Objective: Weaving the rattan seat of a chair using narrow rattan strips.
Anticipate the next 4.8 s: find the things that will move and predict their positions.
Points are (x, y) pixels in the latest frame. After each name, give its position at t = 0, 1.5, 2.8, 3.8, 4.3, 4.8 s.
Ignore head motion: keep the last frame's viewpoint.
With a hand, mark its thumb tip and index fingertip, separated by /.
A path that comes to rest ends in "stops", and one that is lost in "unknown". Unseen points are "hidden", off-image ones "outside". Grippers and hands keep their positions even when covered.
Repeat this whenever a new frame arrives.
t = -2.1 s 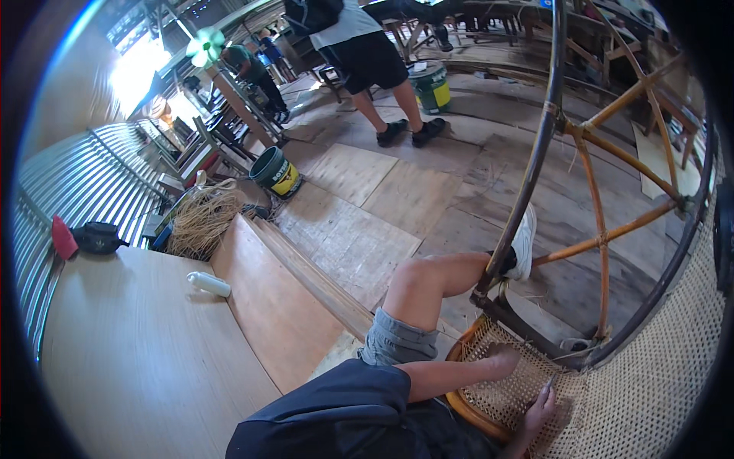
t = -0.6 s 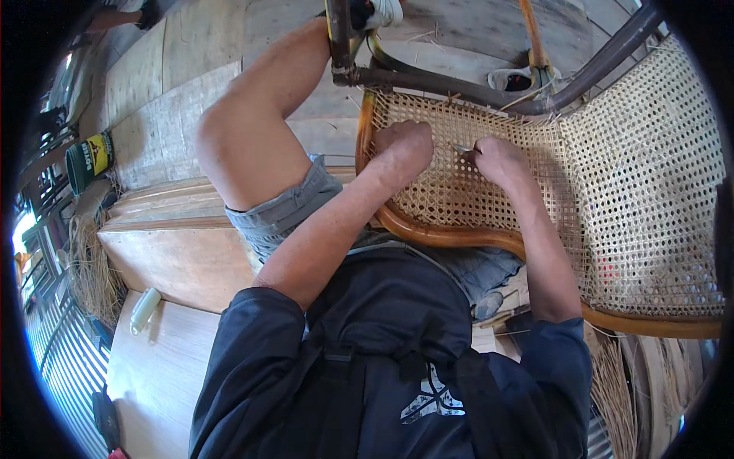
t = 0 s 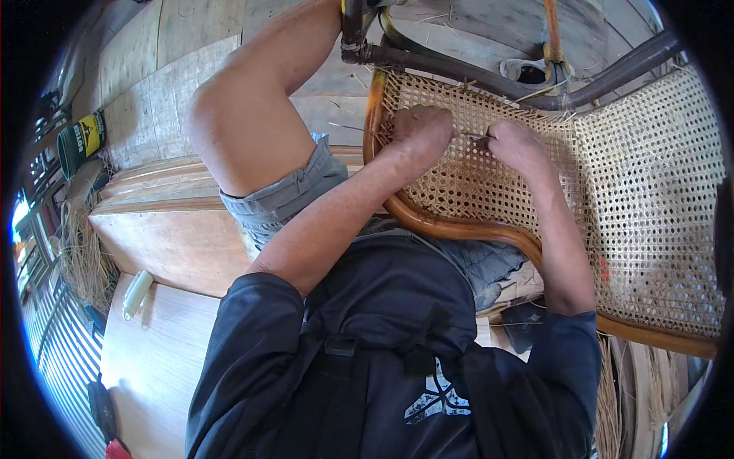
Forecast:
small metal weaving tool: (475, 137) (468, 137) (520, 165) (349, 106) (385, 89) (394, 92)
narrow rattan strip: (459, 133) (456, 135) hidden hidden (499, 74) (498, 71)
left hand: (441, 135)/(438, 132) (448, 139)/(432, 140) (381, 201)/(370, 199) (341, 62)/(359, 61) (392, 81)/(403, 86) (407, 87)/(406, 92)
right hand: (496, 143)/(495, 142) (484, 153)/(482, 141) (517, 163)/(513, 163) (448, 125)/(444, 117) (462, 121)/(457, 121) (461, 116)/(457, 120)

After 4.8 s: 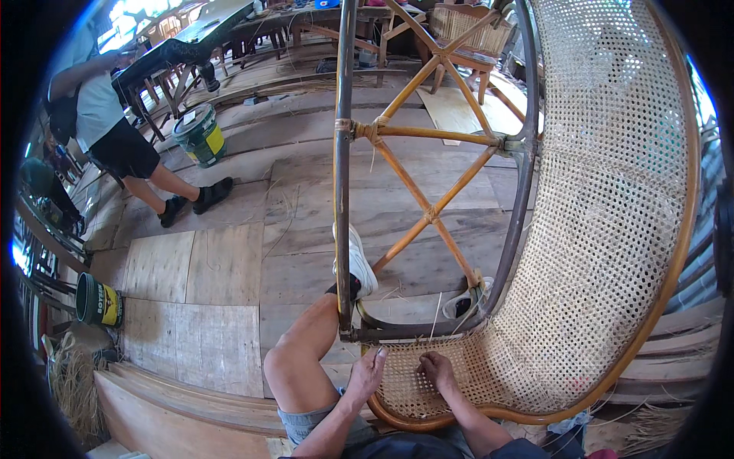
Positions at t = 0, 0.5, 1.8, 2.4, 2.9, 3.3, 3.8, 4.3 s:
small metal weaving tool: (376, 357) (380, 360) hidden (425, 353) (397, 353) (372, 354) (399, 363) (402, 366)
narrow rattan strip: (436, 319) (438, 321) (444, 318) (444, 338) (406, 342) (395, 349) (416, 360) (414, 363)
left hand: (383, 353)/(383, 355) (386, 354)/(384, 359) (395, 355)/(391, 358) (429, 356)/(426, 356) (408, 353)/(408, 353) (383, 352)/(383, 349) (408, 363)/(404, 359) (407, 362)/(409, 356)
right hand: (422, 359)/(420, 362) (423, 358)/(421, 362) (429, 355)/(428, 359) (451, 326)/(448, 327) (420, 343)/(413, 349) (401, 356)/(400, 359) (421, 374)/(419, 372) (423, 372)/(420, 370)

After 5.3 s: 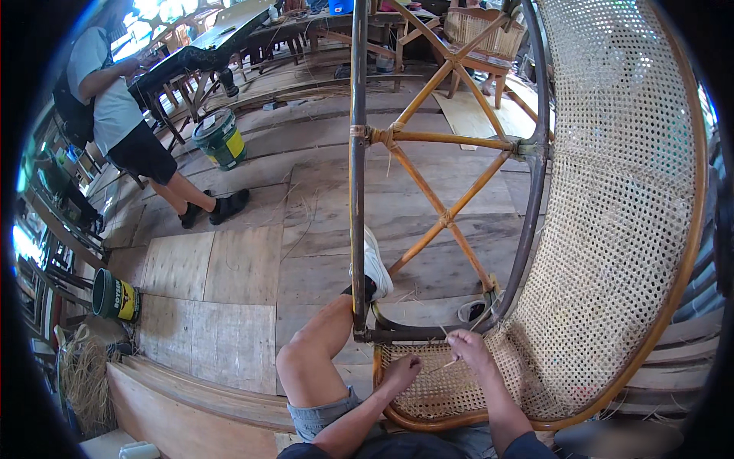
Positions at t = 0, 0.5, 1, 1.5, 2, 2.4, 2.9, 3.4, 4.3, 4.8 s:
small metal weaving tool: hidden hidden hidden hidden (413, 342) (414, 339) (411, 344) (410, 345) (415, 344) (426, 360)
narrow rattan strip: (445, 364) (446, 356) (441, 354) (434, 345) (420, 334) (427, 349) (432, 332) (429, 332) (445, 328) (449, 347)
left hand: (420, 362)/(418, 360) (430, 371)/(433, 366) (433, 369)/(431, 367) (433, 366)/(432, 365) (423, 343)/(424, 349) (423, 339)/(423, 343) (418, 342)/(417, 351) (417, 343)/(417, 350) (422, 346)/(419, 352) (434, 362)/(434, 367)
right hand: (448, 340)/(444, 342) (445, 330)/(441, 333) (439, 335)/(436, 338) (436, 327)/(431, 326) (426, 370)/(422, 365) (434, 358)/(429, 357) (433, 354)/(433, 352) (430, 357)/(428, 355) (436, 353)/(434, 354) (464, 325)/(461, 325)

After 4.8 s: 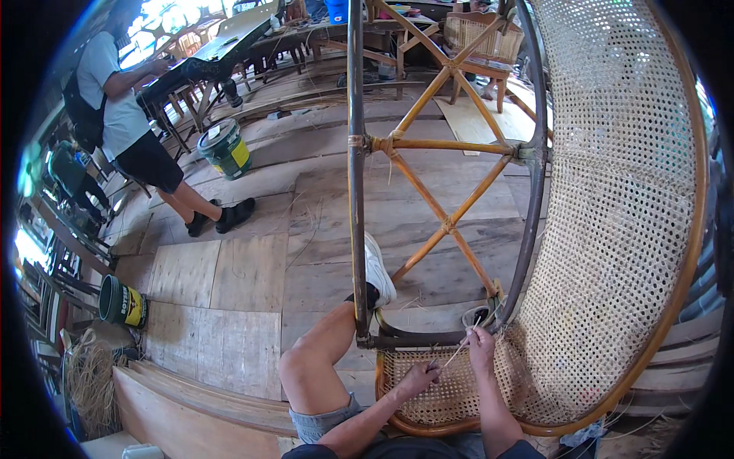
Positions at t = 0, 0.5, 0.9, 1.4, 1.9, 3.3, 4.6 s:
small metal weaving tool: (431, 366) (413, 389) (386, 404) (385, 406) (390, 408) (399, 368) (408, 369)
narrow rattan strip: (454, 353) (437, 374) (399, 395) (399, 394) (402, 398) (420, 372) (428, 370)
left hand: (439, 369)/(439, 374) (424, 391)/(420, 396) (395, 409)/(395, 413) (396, 408)/(395, 413) (397, 413)/(396, 416) (406, 368)/(407, 369) (406, 374)/(399, 378)
right hand: (469, 331)/(466, 332) (450, 354)/(445, 356) (453, 353)/(448, 353) (454, 354)/(450, 355) (448, 362)/(445, 360) (432, 381)/(434, 383) (446, 374)/(446, 372)

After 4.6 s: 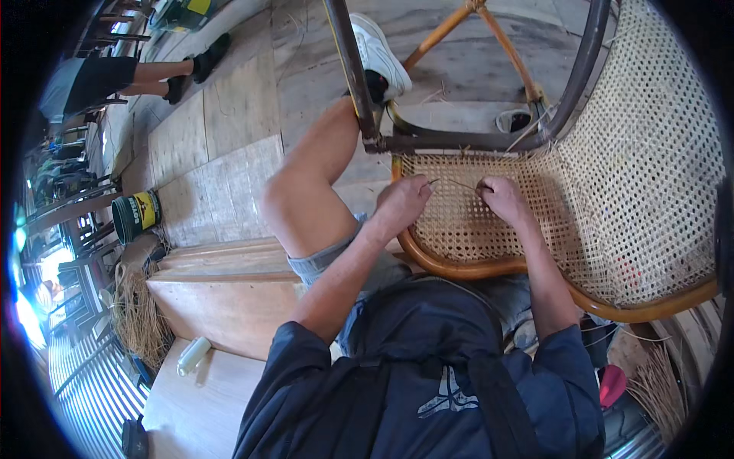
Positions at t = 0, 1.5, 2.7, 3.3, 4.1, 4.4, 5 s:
narrow rattan strip: (456, 182) (467, 196) (458, 202) (452, 205) (435, 205) (431, 207) (450, 205)
left hand: (428, 189)/(420, 194) (440, 202)/(439, 201) (434, 200)/(432, 199) (437, 202)/(435, 200) (408, 204)/(400, 202) (410, 213)/(397, 217) (426, 225)/(422, 228)
right hand: (480, 190)/(479, 188) (476, 199)/(479, 198) (467, 202)/(470, 202) (462, 204)/(466, 203) (459, 204)/(457, 197) (468, 200)/(468, 193) (477, 196)/(478, 194)

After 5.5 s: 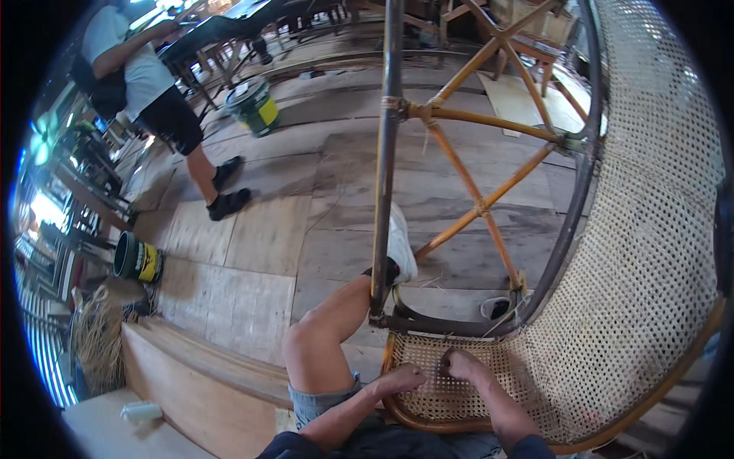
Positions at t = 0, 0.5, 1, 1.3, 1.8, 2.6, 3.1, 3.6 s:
small metal weaving tool: hidden hidden hidden hidden (395, 396) (405, 385) (411, 379) hidden
narrow rattan strip: (434, 372) (428, 375) hidden hidden hidden (417, 327) (421, 374) (430, 380)
left hand: (427, 379)/(422, 386) (413, 387)/(406, 394) (393, 405)/(391, 404) (394, 402)/(389, 403) (400, 403)/(395, 409) outside (405, 381)/(397, 380) (408, 380)/(407, 379)
right hand: (443, 369)/(445, 365) (441, 371)/(442, 366) (437, 370)/(438, 364) (440, 368)/(441, 359) (423, 360)/(426, 355) (429, 346)/(426, 349) (435, 375)/(436, 373) (438, 382)/(439, 381)

